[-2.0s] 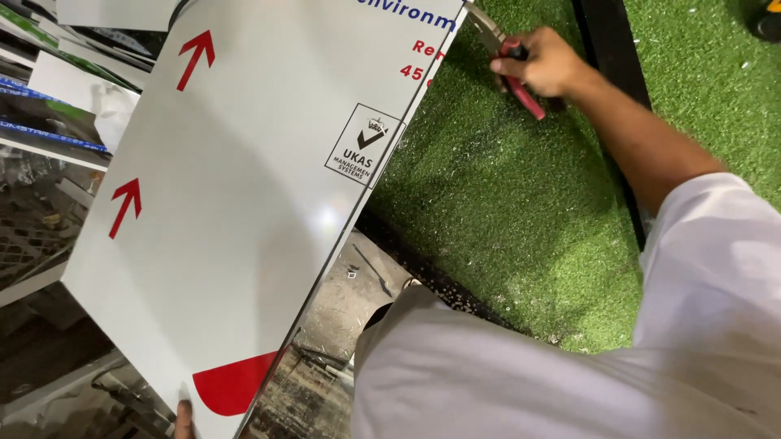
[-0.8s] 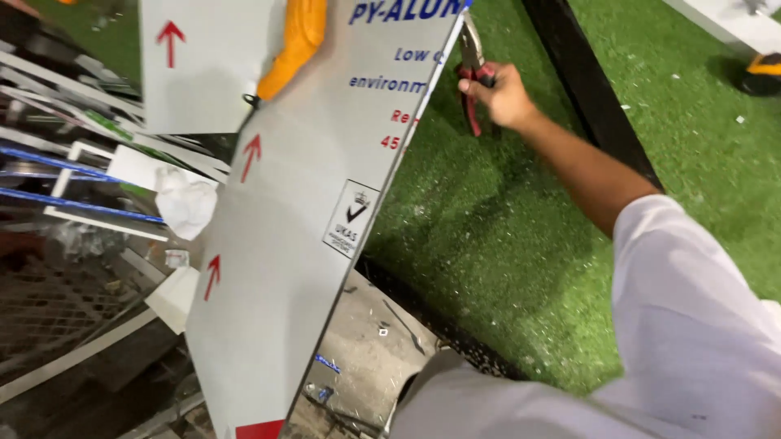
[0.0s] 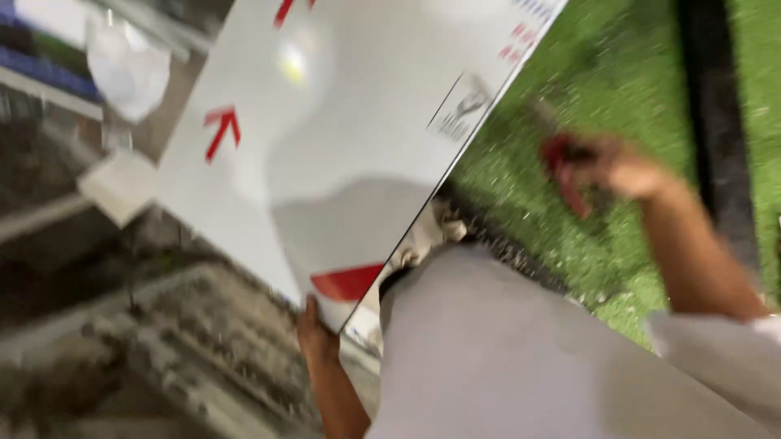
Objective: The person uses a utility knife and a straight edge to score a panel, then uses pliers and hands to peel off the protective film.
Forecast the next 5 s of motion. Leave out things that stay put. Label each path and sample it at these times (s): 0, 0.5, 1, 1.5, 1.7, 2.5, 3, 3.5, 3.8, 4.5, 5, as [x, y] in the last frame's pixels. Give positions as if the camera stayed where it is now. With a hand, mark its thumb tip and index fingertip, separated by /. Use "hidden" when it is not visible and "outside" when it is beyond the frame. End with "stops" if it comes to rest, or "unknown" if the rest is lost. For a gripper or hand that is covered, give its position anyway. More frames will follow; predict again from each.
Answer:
white composite panel with red arrows: [342, 128] [292, 199] [250, 237] [279, 238] [282, 235] [285, 206] [276, 206] [306, 190] [317, 187] [297, 184] [284, 189]
red-handled pliers: [561, 156] [419, 314] [390, 355] [397, 344] [393, 340] [401, 351] [398, 348] [428, 322] [424, 314] [432, 275] [404, 258]
left hand: [309, 298]/[317, 292] [328, 309]/[335, 302] [305, 312]/[326, 309] [314, 310]/[338, 303] [317, 310]/[341, 304] [351, 310]/[356, 300] [347, 310]/[352, 296] [374, 303]/[375, 307] [382, 283]/[386, 273] [351, 299]/[354, 289] [325, 294]/[331, 280]
right hand: [562, 180]/[546, 163] [427, 348]/[419, 340] [388, 374]/[388, 376] [388, 356]/[393, 363] [386, 366]/[385, 337] [390, 368]/[391, 362] [384, 367]/[385, 353] [421, 338]/[428, 335] [434, 341]/[443, 338] [421, 289]/[435, 286] [397, 274]/[411, 271]

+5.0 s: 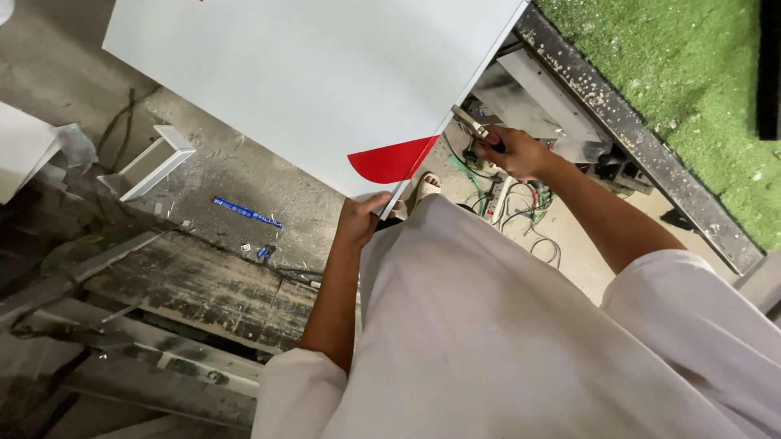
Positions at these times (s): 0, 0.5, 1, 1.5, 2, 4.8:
white composite panel with red arrows: [317, 67] [322, 60] [323, 24] [340, 11] outside [505, 56]
red-handled pliers: [482, 134] [537, 113] [570, 95] [562, 76] [559, 46] outside
thin white and red panel edge strip: [461, 100] [465, 99] [500, 36] [526, 2] outside hidden
left hand: [391, 197]/[387, 183] [386, 184]/[383, 180] [373, 198]/[388, 196] [472, 99]/[477, 84] [463, 60]/[486, 70] [338, 250]/[299, 208]
right hand: [478, 154]/[488, 150] [490, 128]/[496, 126] [552, 83]/[560, 89] [570, 45]/[568, 55] [594, 17]/[607, 27] [773, 4]/[737, 5]

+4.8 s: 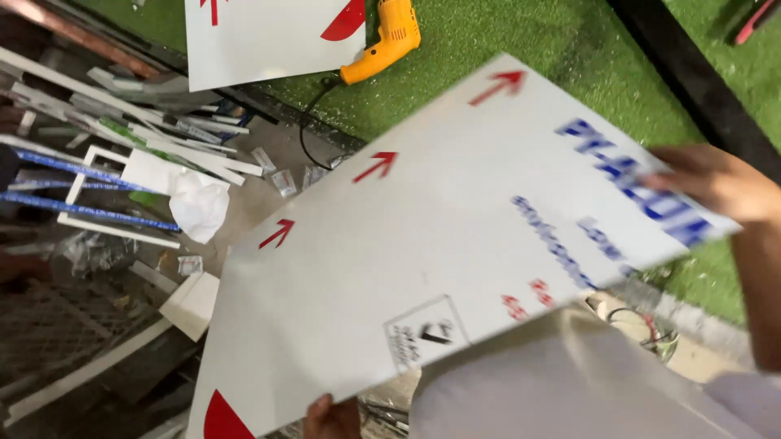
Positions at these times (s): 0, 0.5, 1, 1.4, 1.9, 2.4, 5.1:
white composite panel with red arrows: [427, 250] [494, 241] [642, 196] [616, 197] [618, 190] [628, 194] [608, 185]
left hand: [325, 398]/[308, 362] [372, 319]/[377, 315] [499, 230]/[507, 232] [447, 224]/[453, 224] outside outside [525, 13]/outside
right hand: [644, 182]/[629, 180] [729, 413]/[728, 429] outside [772, 334]/outside [626, 247]/[679, 244] [636, 238]/[675, 235] unknown

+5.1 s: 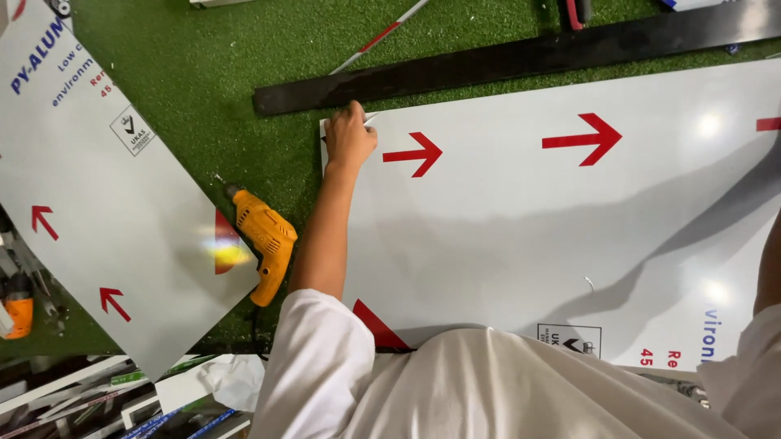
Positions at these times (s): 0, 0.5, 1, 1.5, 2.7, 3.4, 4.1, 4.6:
printed protective film: [555, 219] [560, 217] [552, 216] [548, 219] [575, 226] [564, 231] [592, 231] [617, 231]
left hand: [369, 129]/[361, 120] [421, 139]/[393, 107] [445, 141]/[421, 116] [478, 146]/[467, 99] [610, 143]/[611, 83] [698, 135]/[710, 69] outside outside

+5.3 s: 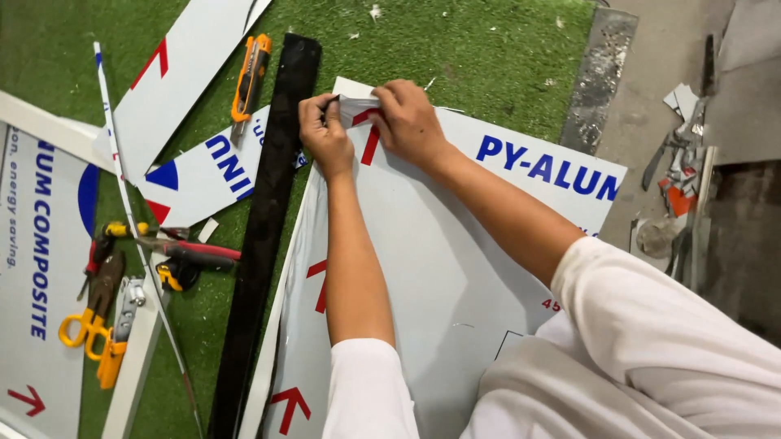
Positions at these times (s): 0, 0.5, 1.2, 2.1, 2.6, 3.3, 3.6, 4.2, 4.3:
printed protective film: [427, 293] [430, 285] [434, 276] [439, 270] [448, 269] [405, 325] [403, 304] [414, 306] [427, 296]
left hand: [331, 100]/[336, 99] [325, 96]/[330, 96] [327, 95]/[329, 94] [325, 89]/[325, 89] [324, 85]/[322, 83] [604, 212]/[600, 209] [596, 184]/[579, 163] [556, 185]/[550, 179] [537, 182]/[538, 171]
right hand: [368, 109]/[373, 95] [412, 123]/[432, 126] [467, 143]/[489, 123] [565, 155]/[576, 156] [593, 161]/[600, 161] [600, 166]/[620, 171] [650, 173]/[584, 193] [570, 144]/[566, 142] [584, 176]/[545, 181]

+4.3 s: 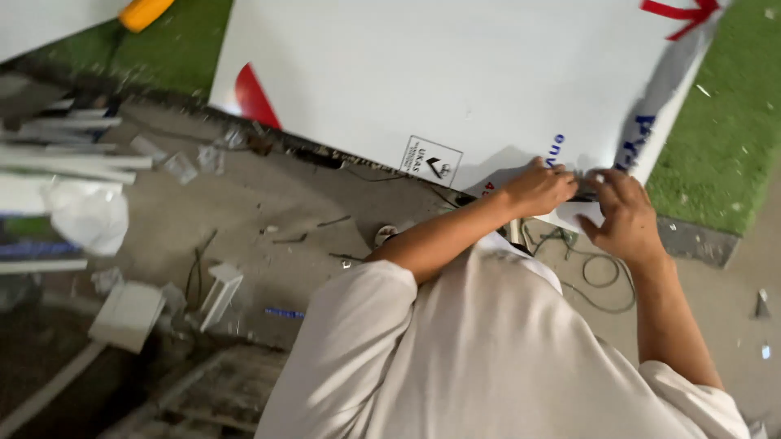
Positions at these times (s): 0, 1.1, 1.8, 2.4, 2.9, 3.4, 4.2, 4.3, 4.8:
printed protective film: [458, 85] [511, 75] [468, 66] [419, 43] [396, 36] [410, 23] [412, 23] [410, 13] outside
left hand: [561, 189]/[569, 191] [481, 151]/[479, 141] [415, 134]/[417, 119] [358, 117]/[343, 114] [298, 89]/[301, 71] [251, 70]/[247, 69] [233, 63]/[236, 64] [233, 52]/[230, 59] [246, 25]/[231, 23]
right hand: [579, 216]/[585, 180] [511, 186]/[519, 155] [405, 150]/[420, 132] [355, 120]/[362, 115] [304, 94]/[313, 95] [263, 101]/[266, 74] outside outside outside

